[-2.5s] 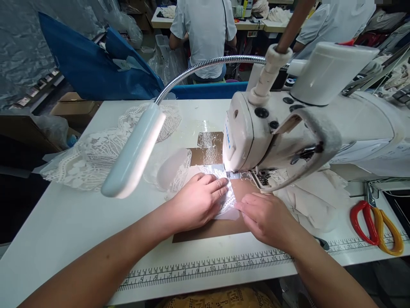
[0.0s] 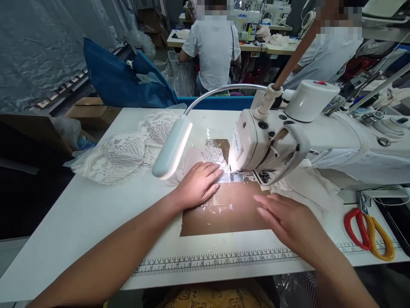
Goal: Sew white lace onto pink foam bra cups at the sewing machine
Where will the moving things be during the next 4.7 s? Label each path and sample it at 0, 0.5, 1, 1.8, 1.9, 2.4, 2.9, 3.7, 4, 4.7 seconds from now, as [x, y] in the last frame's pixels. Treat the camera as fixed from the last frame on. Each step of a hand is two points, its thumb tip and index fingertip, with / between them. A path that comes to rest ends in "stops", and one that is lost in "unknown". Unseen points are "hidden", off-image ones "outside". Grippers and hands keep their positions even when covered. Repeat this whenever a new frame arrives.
pink foam bra cup with white lace: [205, 168] [213, 201] [213, 212] [215, 231] [216, 232] [221, 231] [223, 227] [258, 242] [257, 246] [256, 247]
pink foam bra cup with white lace: [179, 164] [179, 164] [179, 164] [179, 164] [179, 164] [179, 164] [179, 164] [180, 199] [187, 208] [203, 226]
black thread snips: hidden [285, 236] [278, 225] [233, 204] [234, 203] [240, 203] [244, 205] [251, 228] [237, 201] [220, 199]
left hand: [219, 185]/[224, 174] [217, 231]/[225, 231] [214, 191]/[216, 173] [228, 209]/[228, 211] [228, 209]/[229, 209] [202, 203]/[211, 196] [190, 196]/[184, 198] [192, 177]/[187, 180] [202, 184]/[196, 189] [202, 206]/[210, 194]
right hand: [264, 209]/[255, 199] [294, 243]/[280, 228] [280, 226]/[265, 215] [229, 204]/[226, 202] [229, 202]/[227, 202] [231, 205]/[227, 205] [235, 206]/[232, 208] [259, 227]/[253, 233] [229, 202]/[226, 193] [213, 203]/[218, 206]

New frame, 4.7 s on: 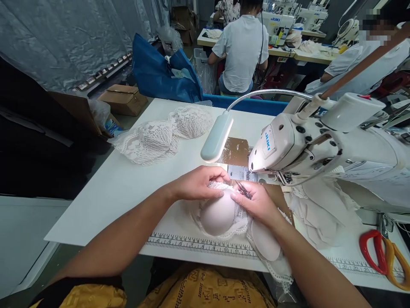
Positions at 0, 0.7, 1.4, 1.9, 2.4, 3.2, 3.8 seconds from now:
pink foam bra cup with white lace: [268, 242] [268, 242] [268, 242] [268, 238] [205, 207] [190, 119] [190, 119]
pink foam bra cup with white lace: [218, 214] [219, 213] [218, 217] [208, 221] [169, 197] [149, 137] [149, 137]
black thread snips: [243, 190] [249, 189] [242, 194] [283, 218] [226, 191] [267, 220] [308, 241]
left hand: [224, 194]/[230, 185] [234, 194]/[235, 197] [238, 199]/[222, 203] [219, 208]/[213, 203] [153, 182]/[158, 183] [187, 163]/[197, 146] [329, 202]/[344, 193]
right hand: [232, 194]/[236, 198] [245, 192]/[237, 186] [237, 197]/[235, 195] [271, 222]/[274, 214] [221, 190]/[213, 184] [270, 223]/[254, 207] [312, 245]/[302, 222]

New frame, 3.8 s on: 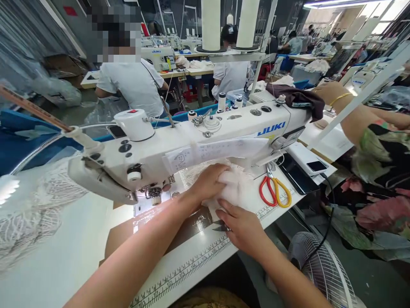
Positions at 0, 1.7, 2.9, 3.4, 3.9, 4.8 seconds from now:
black thread snips: [223, 228] [234, 229] stops
pink foam bra cup with white lace: [232, 187] [174, 276] outside outside outside outside
left hand: [224, 184]/[232, 169] outside outside outside [79, 298]/outside [106, 306]/[114, 305]
right hand: [230, 228]/[216, 213] outside/[158, 307] outside/[125, 304] [137, 279]/[124, 254] unknown

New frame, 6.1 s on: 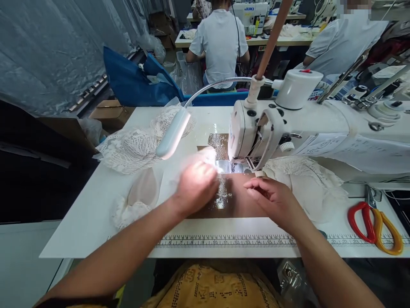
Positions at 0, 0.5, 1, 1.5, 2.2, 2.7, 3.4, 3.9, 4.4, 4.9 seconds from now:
pink foam bra cup with white lace: [200, 169] [214, 181] [215, 177] [215, 171] [188, 190] [179, 193] [158, 197] [157, 191] stops
pink foam bra cup with white lace: [136, 199] [136, 199] [136, 199] [136, 199] [136, 199] [127, 222] [251, 221] [224, 218] [224, 241] [215, 223]
left hand: [213, 176]/[208, 185] [236, 197]/[230, 205] [230, 178]/[232, 179] [227, 173]/[233, 169] [198, 182]/[200, 174] [111, 219]/[121, 221] [184, 226]/[183, 188] [204, 228]/[207, 230] [204, 239]/[213, 224] [181, 199]/[206, 196]
right hand: [251, 191]/[244, 189] [244, 194]/[236, 196] [243, 184]/[233, 178] [243, 183]/[232, 178] [241, 186]/[232, 178] [212, 225]/[211, 188] [247, 244]/[245, 243] [249, 223]/[250, 222] [226, 231]/[229, 201] [231, 220]/[238, 231]

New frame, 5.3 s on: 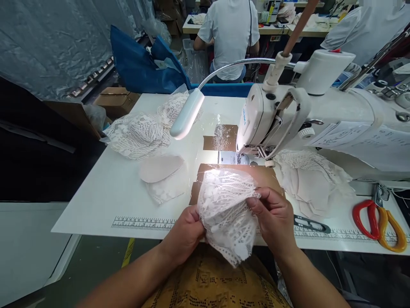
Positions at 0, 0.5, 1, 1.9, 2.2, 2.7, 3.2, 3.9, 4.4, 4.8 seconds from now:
pink foam bra cup with white lace: [228, 212] [220, 227] [224, 230] [224, 228] [228, 231] [214, 161] [222, 176] [221, 163] [218, 161] [219, 199]
left hand: [218, 228]/[219, 229] [213, 216]/[213, 226] [216, 214]/[213, 217] [224, 210]/[226, 215] [232, 203]/[224, 212] [221, 164]/[216, 173] [240, 177]/[239, 181] [234, 167]/[236, 168] [229, 163]/[237, 156] [221, 179]/[233, 175]
right hand: [247, 199]/[247, 202] [225, 215]/[225, 223] [228, 207]/[233, 213] [230, 205]/[232, 212] [231, 202]/[236, 207] [255, 179]/[248, 178] [251, 183]/[240, 183] [249, 176]/[237, 170] [252, 180]/[238, 169] [247, 184]/[233, 178]

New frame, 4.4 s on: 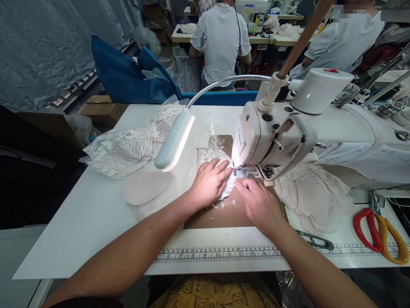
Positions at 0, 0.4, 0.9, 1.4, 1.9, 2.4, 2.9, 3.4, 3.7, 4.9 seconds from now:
pink foam bra cup with white lace: [215, 175] [217, 221] [221, 221] [224, 219] [222, 215] [226, 217] [215, 199] [220, 197] [217, 197] [212, 192]
left hand: [226, 178]/[233, 169] [219, 201]/[231, 194] [226, 203]/[213, 193] [221, 189]/[209, 186] [223, 191]/[225, 183] [230, 196]/[235, 184] [220, 184]/[235, 179] [230, 195]/[224, 202] [230, 200]/[227, 201] [227, 204]/[239, 203]
right hand: [252, 195]/[235, 183] [246, 202]/[231, 195] [248, 200]/[240, 202] [249, 200]/[239, 201] [250, 202]/[243, 207] [251, 196]/[241, 193] [248, 194]/[237, 190] [256, 196]/[243, 193] [254, 199]/[241, 196] [259, 216]/[240, 208]

